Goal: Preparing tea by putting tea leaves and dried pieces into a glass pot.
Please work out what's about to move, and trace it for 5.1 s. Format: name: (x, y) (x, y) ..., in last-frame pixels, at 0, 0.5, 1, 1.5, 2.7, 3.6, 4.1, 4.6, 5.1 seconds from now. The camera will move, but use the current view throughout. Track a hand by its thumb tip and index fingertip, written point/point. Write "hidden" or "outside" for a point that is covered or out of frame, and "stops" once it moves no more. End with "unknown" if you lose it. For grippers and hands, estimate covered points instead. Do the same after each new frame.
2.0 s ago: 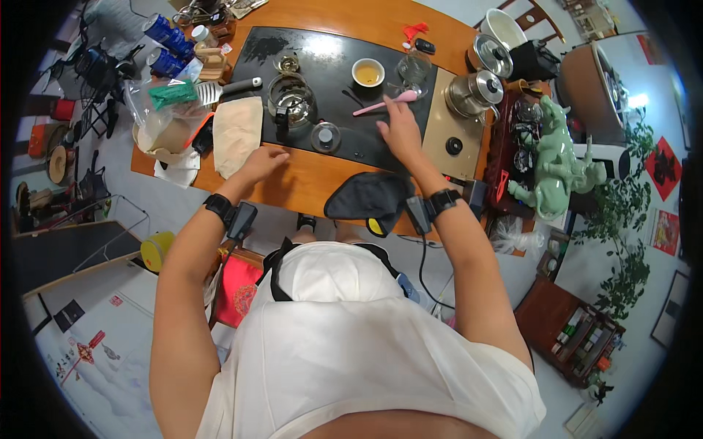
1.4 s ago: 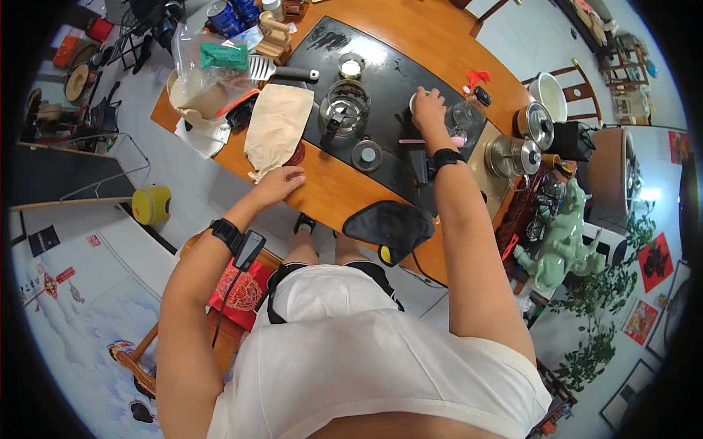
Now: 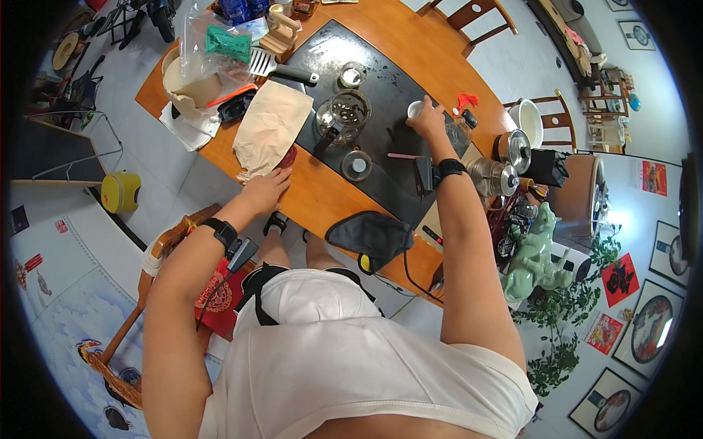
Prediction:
small clear glass cup: (350, 77) (350, 77) (348, 80) (380, 83) (355, 93) (390, 94) (386, 117) stops
glass teapot with black handle: (343, 116) (343, 116) (343, 116) (343, 116) (343, 116) (343, 116) (343, 116) (343, 116) (363, 119)
left hand: (278, 207)/(288, 181) (272, 211)/(282, 182) (273, 211)/(281, 183) (276, 209)/(283, 182) (282, 209)/(290, 180) (278, 211)/(287, 180) (282, 210)/(289, 180) (282, 208)/(288, 180) (271, 204)/(277, 190)
right hand: (407, 122)/(427, 96) (373, 97)/(371, 65) (356, 91)/(341, 63) (374, 97)/(386, 67) (356, 112)/(364, 70) (382, 103)/(405, 80) (380, 123)/(390, 99) (327, 150)/(328, 146) (359, 142)/(343, 158)

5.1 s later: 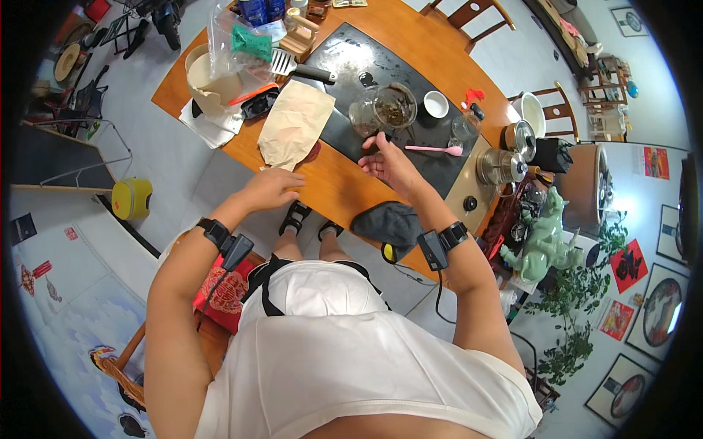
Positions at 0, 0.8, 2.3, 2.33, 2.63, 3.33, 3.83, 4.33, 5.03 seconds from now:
glass teapot with black handle: (382, 112) (288, 139) (144, 124) (143, 121) (135, 122) (122, 97) (120, 83) (124, 67) (147, 45)
left hand: (296, 197)/(301, 183) (226, 197)/(231, 180) (139, 159)/(143, 151) (138, 159)/(142, 151) (127, 152)/(130, 142) (110, 125)/(116, 118) (107, 116)/(113, 113) (105, 94)/(111, 92) (127, 59)/(134, 57)
right hand: (381, 133)/(366, 149) (314, 161)/(311, 192) (149, 106)/(159, 142) (148, 106)/(158, 142) (144, 100)/(151, 138) (119, 84)/(128, 111) (119, 72)/(120, 100) (130, 55)/(126, 82) (151, 38)/(137, 63)

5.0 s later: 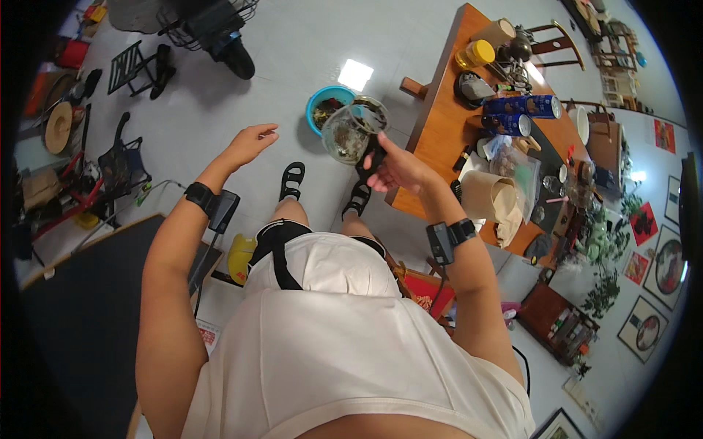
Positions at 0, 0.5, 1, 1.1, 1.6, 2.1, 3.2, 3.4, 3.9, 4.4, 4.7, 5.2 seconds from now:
glass teapot with black handle: (354, 131) (330, 133) (330, 135) (335, 131) (336, 116) (326, 133) (335, 106) (340, 104) (336, 106) (317, 105) (323, 101) (335, 95)
left hand: (279, 137)/(278, 128) (290, 132)/(291, 126) (270, 127)/(272, 119) (268, 127)/(270, 119) (261, 130)/(263, 124) (280, 132)/(282, 122) (335, 110)/(314, 86) (346, 116)/(331, 81) (339, 116)/(331, 81) (311, 93)/(310, 87) (318, 98)/(315, 76) (331, 101)/(329, 65)
right hand: (384, 133)/(369, 169) (363, 135)/(344, 167) (360, 138)/(340, 171) (363, 137)/(341, 168) (365, 133)/(342, 163) (358, 140)/(335, 165) (351, 124)/(343, 126) (349, 126)/(339, 127) (345, 127)/(333, 127) (339, 125)/(332, 111) (340, 122)/(330, 105) (337, 119)/(333, 106)

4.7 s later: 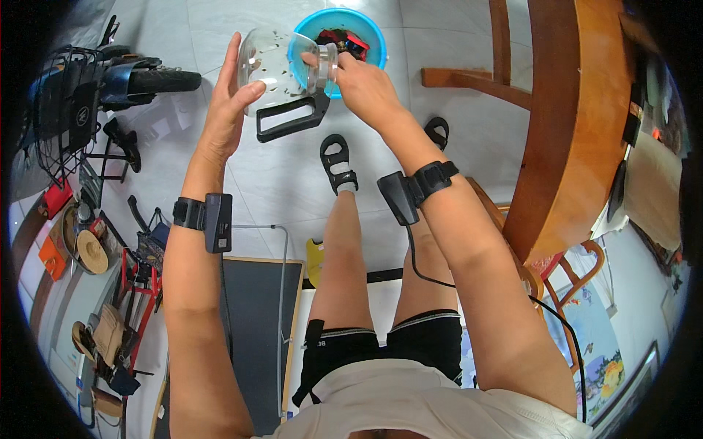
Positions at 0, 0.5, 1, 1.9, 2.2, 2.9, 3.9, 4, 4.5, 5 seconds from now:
glass teapot with black handle: (283, 70) (290, 51) (292, 61) (259, 78) (230, 109) (348, 321) (635, 310) (636, 309) (659, 279) (682, 215)
left hand: (262, 82)/(242, 38) (287, 74)/(238, 7) (292, 86)/(251, 11) (221, 85)/(223, 59) (160, 140)/(214, 95) (220, 317)/(292, 239) (618, 325)/(619, 314) (621, 323)/(622, 312) (650, 288)/(649, 278) (677, 225)/(673, 216)
right hand: (347, 77)/(310, 61) (337, 79)/(313, 63) (333, 93)/(295, 86) (358, 80)/(349, 66) (333, 96)/(345, 73) (461, 355)/(463, 313) (634, 317)/(640, 301) (634, 316)/(640, 300) (643, 303)/(640, 300) (667, 232)/(660, 230)

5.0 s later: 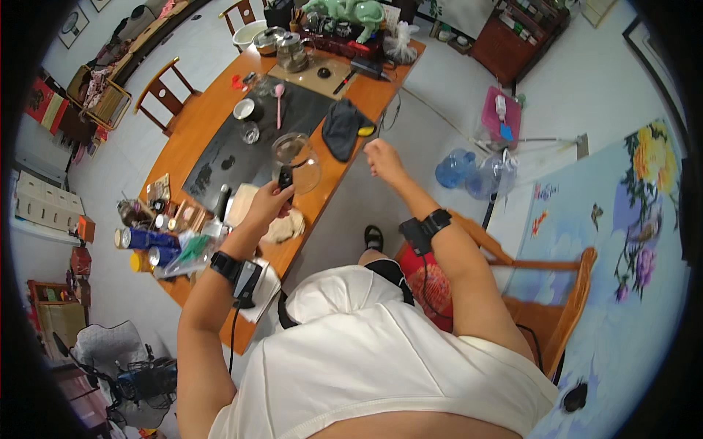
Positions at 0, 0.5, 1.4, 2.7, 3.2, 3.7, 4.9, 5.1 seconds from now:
glass teapot with black handle: (295, 164) (303, 118) (318, 102) (378, 52) (455, 31) (492, 22) outside outside
left hand: (294, 185)/(290, 192) (308, 130)/(306, 139) (319, 113)/(316, 118) (375, 60)/(372, 63) (448, 33)/(444, 36) (487, 23)/(483, 26) outside outside
right hand: (367, 142)/(367, 155) (353, 134)/(339, 120) (356, 133)/(343, 125) (473, 98)/(469, 96) (475, 55)/(472, 41) (502, 36)/(503, 28) (541, 4)/(546, 3) (543, 1)/(547, 1)

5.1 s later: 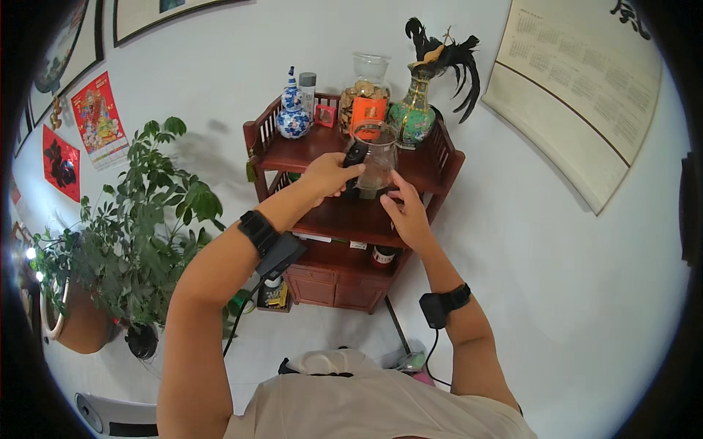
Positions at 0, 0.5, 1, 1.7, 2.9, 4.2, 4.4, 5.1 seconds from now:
glass teapot with black handle: (371, 157) (395, 142) (398, 144) (390, 130) stops
glass jar stopper lid: (371, 59) (371, 59) (371, 59) (376, 60) (385, 56) (389, 126) (399, 134) (412, 144)
left hand: (362, 167)/(353, 175) (402, 162)/(396, 164) (405, 160)/(398, 168) (388, 72)/(390, 55) (385, 70)/(394, 51) (377, 93)/(391, 126) (388, 96)/(385, 118) (391, 58)/(375, 70)
right hand: (385, 197)/(394, 173) (412, 164)/(418, 159) (425, 161)/(427, 160) (373, 103)/(396, 84) (360, 107)/(391, 87) (377, 146)/(400, 115) (390, 151)/(409, 125) (403, 163)/(423, 136)

